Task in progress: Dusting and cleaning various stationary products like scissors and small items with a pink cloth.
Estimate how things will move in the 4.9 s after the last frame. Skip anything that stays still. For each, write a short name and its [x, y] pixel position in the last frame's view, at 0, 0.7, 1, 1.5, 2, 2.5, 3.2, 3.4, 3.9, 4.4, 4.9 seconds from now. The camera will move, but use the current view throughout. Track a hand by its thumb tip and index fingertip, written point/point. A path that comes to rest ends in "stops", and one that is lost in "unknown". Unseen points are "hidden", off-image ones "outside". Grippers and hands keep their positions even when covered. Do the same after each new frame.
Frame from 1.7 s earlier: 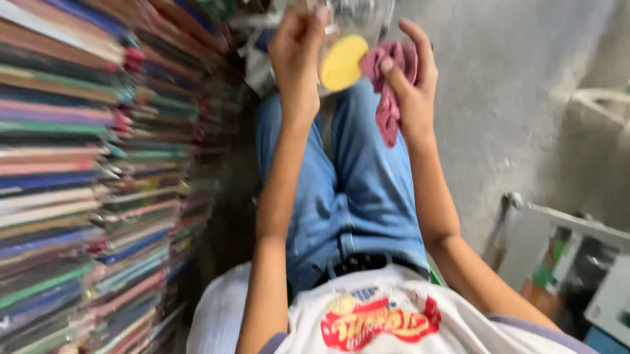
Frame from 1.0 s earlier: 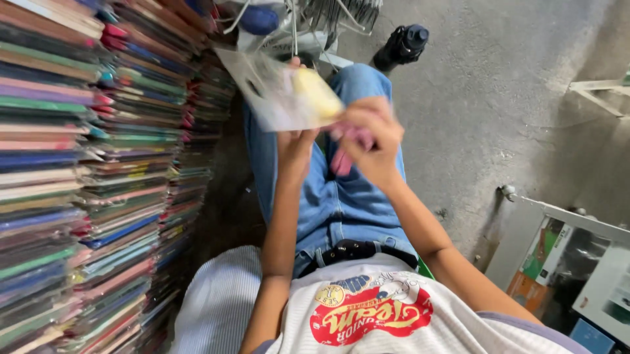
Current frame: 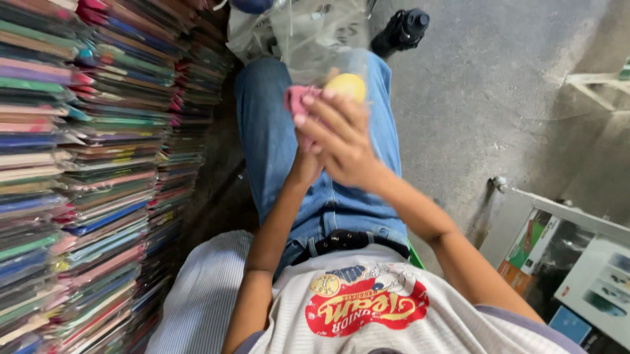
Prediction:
pink cloth: [300, 106] [409, 68] [339, 118] [331, 142] [335, 110] [339, 117] [314, 153] [352, 119] [325, 135] [320, 140] [416, 106]
clear bag with yellow disc: [330, 57] [330, 74] [313, 78] [326, 82] [313, 88] [328, 134] [335, 156] [337, 162] [315, 151] [313, 157] [359, 140]
left hand: [313, 114]/[333, 99] [340, 132]/[343, 95] [341, 134]/[357, 102] [314, 119]/[328, 92] [335, 131]/[337, 103] [343, 142]/[341, 107] [304, 116]/[308, 96] [338, 129]/[342, 105] [302, 108]/[337, 98] [296, 112]/[335, 106] [345, 128]/[342, 97]
right hand: [318, 136]/[310, 111] [435, 70]/[421, 9] [342, 138]/[347, 94] [330, 141]/[334, 115] [337, 103]/[346, 74] [345, 101]/[361, 76] [317, 155]/[314, 124] [351, 111]/[355, 96] [329, 124]/[337, 96] [338, 107]/[348, 86] [370, 93]/[381, 82]

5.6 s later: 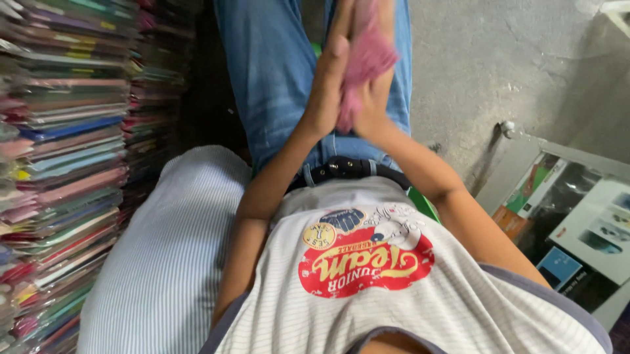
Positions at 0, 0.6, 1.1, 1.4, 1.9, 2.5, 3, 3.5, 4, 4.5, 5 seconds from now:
pink cloth: [364, 67] [316, 73] [337, 35] [324, 76] [344, 76] outside outside outside outside outside outside
clear bag with yellow disc: [362, 25] [335, 64] [327, 83] [303, 61] [273, 41] outside outside outside outside outside outside
left hand: [338, 48]/[346, 8] [322, 70]/[307, 23] [289, 46]/[330, 20] [252, 38]/outside [226, 10]/outside outside outside outside outside outside outside
right hand: [353, 56]/[377, 16] [306, 105]/[309, 71] [332, 37]/outside [321, 94]/[328, 67] [351, 79]/[341, 37] outside outside outside outside outside outside

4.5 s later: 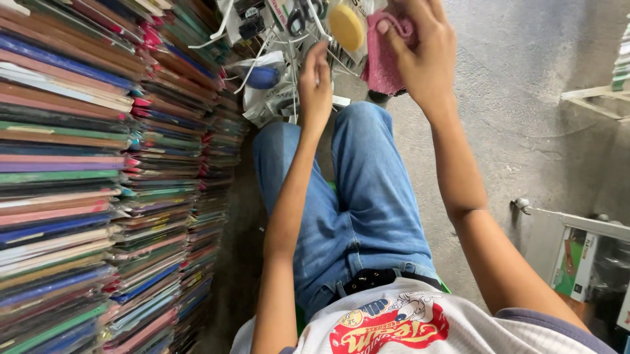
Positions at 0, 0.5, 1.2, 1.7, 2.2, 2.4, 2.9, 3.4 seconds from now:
pink cloth: [386, 57] [368, 61] [373, 94] [415, 99] [437, 99] [435, 101] [415, 75] [384, 39]
clear bag with yellow disc: [348, 20] [341, 24] [333, 52] [369, 62] [398, 54] [387, 64] [353, 67] [347, 51]
wrapped green and white keychain: hidden hidden [303, 28] [317, 41] [330, 45] [352, 53] [294, 52] [314, 47]
left hand: [325, 63]/[328, 44] [322, 11]/outside [282, 14]/outside [306, 7]/[305, 18] [322, 19]/outside [348, 20]/[352, 4] [290, 51]/[295, 22] [334, 38]/[336, 39]
right hand: [385, 28]/[390, 7] [377, 23]/[382, 13] [379, 57]/[386, 54] [417, 65]/[421, 63] [432, 68]/[433, 64] [433, 72]/[434, 69] [403, 40]/[400, 38] [375, 3]/outside

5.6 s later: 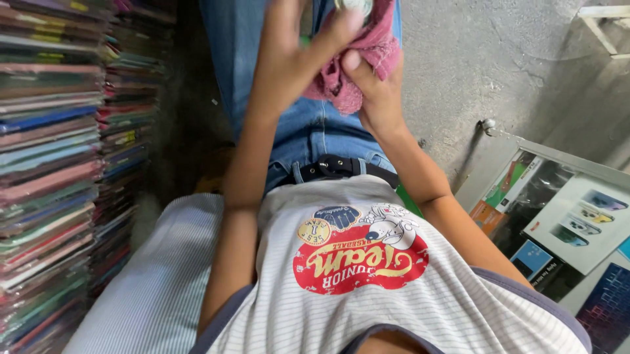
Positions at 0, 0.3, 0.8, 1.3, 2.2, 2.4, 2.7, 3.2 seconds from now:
pink cloth: [356, 59] [354, 64] [385, 59] [430, 56] [416, 53] [406, 54] [386, 52] [386, 44]
wrapped green and white keychain: [354, 8] [351, 17] [346, 28] [375, 47] [366, 38] [379, 40] [360, 69] [365, 41]
right hand: [343, 62]/[343, 22] [345, 63]/[344, 52] [377, 70]/[381, 53] [442, 72]/[397, 41] [371, 77]/[391, 34] [379, 65]/[405, 21] [388, 34]/[400, 28] [371, 54]/[385, 20]

